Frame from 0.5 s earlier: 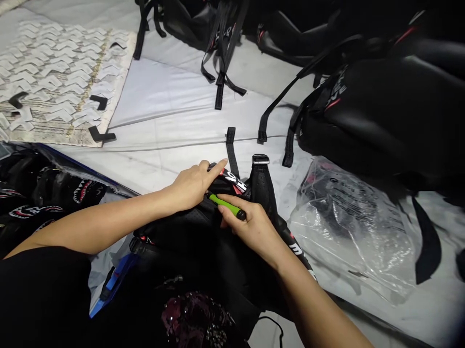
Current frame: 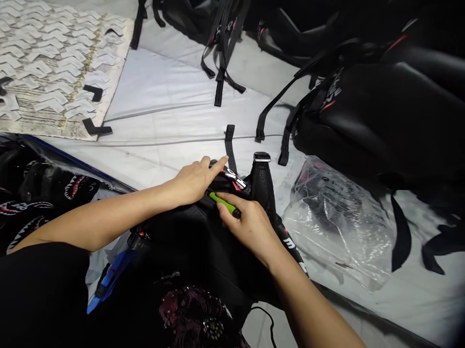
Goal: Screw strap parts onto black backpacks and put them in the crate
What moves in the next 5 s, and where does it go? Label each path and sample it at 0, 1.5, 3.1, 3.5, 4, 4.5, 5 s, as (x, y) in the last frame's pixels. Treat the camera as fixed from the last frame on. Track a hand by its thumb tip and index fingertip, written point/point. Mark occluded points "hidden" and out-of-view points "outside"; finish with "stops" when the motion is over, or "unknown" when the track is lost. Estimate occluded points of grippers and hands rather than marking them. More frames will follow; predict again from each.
black backpack with white-lettered trim: (209, 246) (232, 247) (229, 254) (254, 290) (244, 307) (221, 258) (216, 256)
green and black screwdriver: (225, 204) hidden hidden outside (353, 330) (315, 226) (303, 216)
small glossy black plate: hidden hidden hidden (407, 301) (288, 265) (235, 195) (214, 194)
left hand: (204, 182)/(226, 158) (220, 185)/(230, 155) (220, 186)/(231, 156) (253, 202)/(263, 170) (285, 274)/(269, 269) (196, 202)/(190, 169) (200, 204)/(208, 182)
right hand: (219, 204)/(213, 194) (353, 223)/(365, 212) (329, 235)/(316, 226) (420, 314)/(399, 298) (310, 294)/(296, 287) (253, 198)/(241, 197) (234, 196)/(225, 200)

